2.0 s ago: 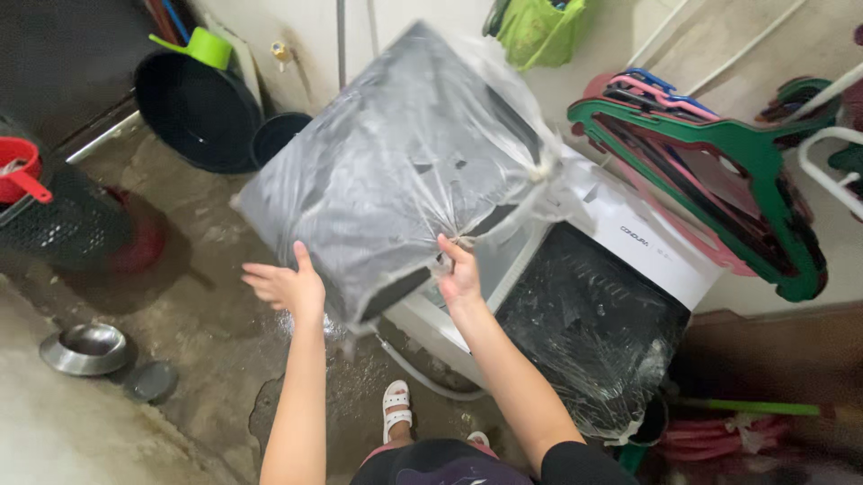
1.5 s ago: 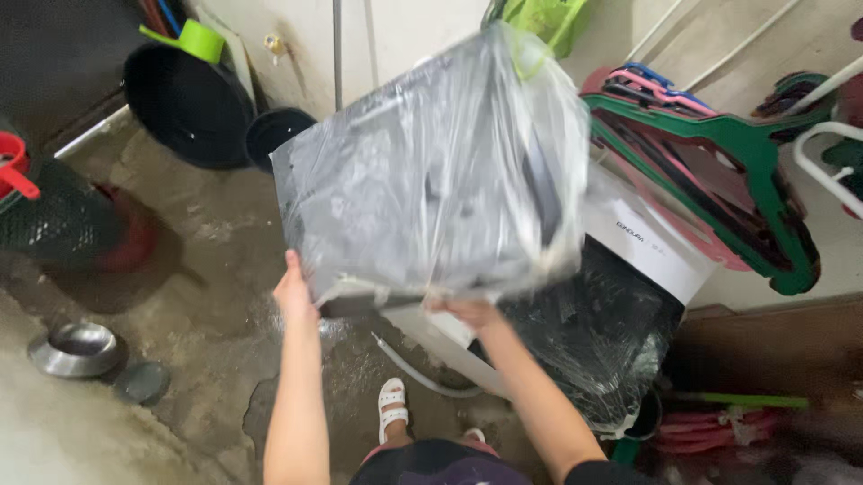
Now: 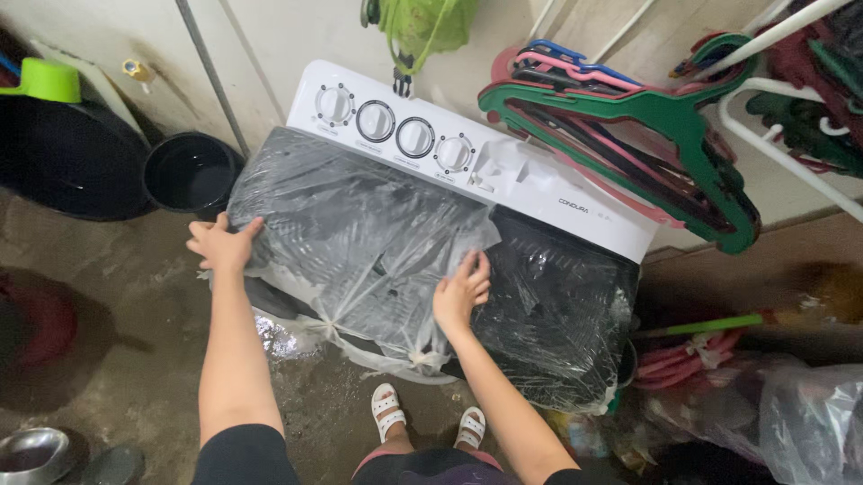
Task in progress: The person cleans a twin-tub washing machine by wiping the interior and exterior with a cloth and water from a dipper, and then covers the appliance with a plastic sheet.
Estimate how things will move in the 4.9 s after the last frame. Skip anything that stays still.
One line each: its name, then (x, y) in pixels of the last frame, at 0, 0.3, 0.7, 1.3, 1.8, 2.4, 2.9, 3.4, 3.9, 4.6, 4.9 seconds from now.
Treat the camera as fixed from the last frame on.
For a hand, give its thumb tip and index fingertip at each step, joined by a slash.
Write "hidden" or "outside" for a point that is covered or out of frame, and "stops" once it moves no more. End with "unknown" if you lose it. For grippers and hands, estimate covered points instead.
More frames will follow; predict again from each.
plastic-wrapped grey washer lid: (353, 242) (363, 246) (353, 242) (362, 250) (356, 248) (362, 259) stops
black-ringed washer selector knob: (415, 137) (415, 137) (415, 137) (415, 137) (415, 137) (415, 137) (415, 137) (415, 137) (435, 131) stops
left hand: (264, 222)/(229, 214) (278, 223)/(242, 207) (401, 287)/(387, 247) (449, 341)/(449, 298) (447, 325)/(450, 300) (446, 328)/(444, 302) (439, 284)/(412, 248) (323, 300)/(325, 298) (368, 278)/(374, 274) (372, 290)/(371, 283) (362, 290)/(352, 291)
right hand: (447, 282)/(474, 252) (455, 279)/(472, 251) (457, 277)/(475, 247) (466, 274)/(479, 245) (434, 221)/(434, 199) (425, 186)/(430, 154) (506, 221)/(445, 227) (450, 187)/(446, 167) (435, 143)/(435, 132) (399, 173)/(413, 143) (380, 261)/(330, 276)

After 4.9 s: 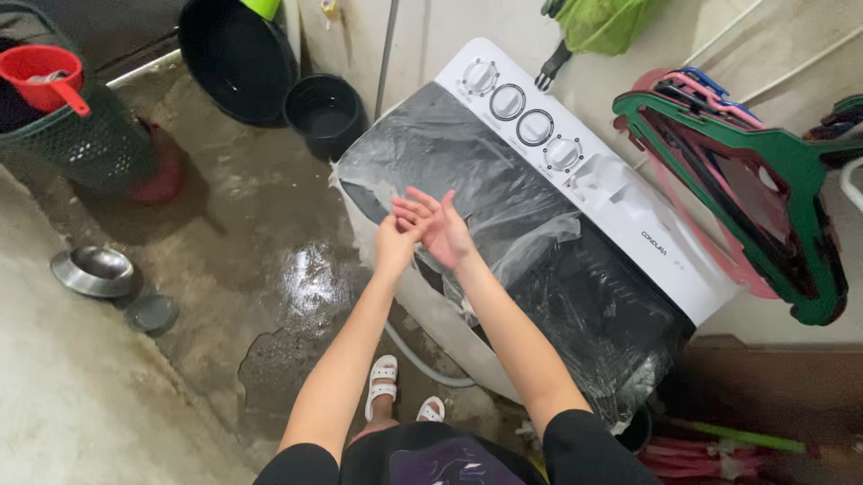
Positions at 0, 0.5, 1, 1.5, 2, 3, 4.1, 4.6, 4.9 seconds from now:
left hand: (424, 221)/(414, 221) (339, 234)/(323, 226) (397, 237)/(393, 213) (427, 225)/(429, 211) (444, 229)/(447, 219) (457, 241)/(459, 213) (385, 211)/(381, 218) (488, 248)/(487, 222) (519, 263)/(524, 244)
right hand: (454, 189)/(408, 189) (367, 258)/(369, 239) (401, 238)/(407, 200) (440, 232)/(440, 218) (450, 237)/(452, 221) (460, 218)/(435, 215) (420, 251)/(414, 225) (510, 251)/(530, 227) (567, 293)/(587, 281)

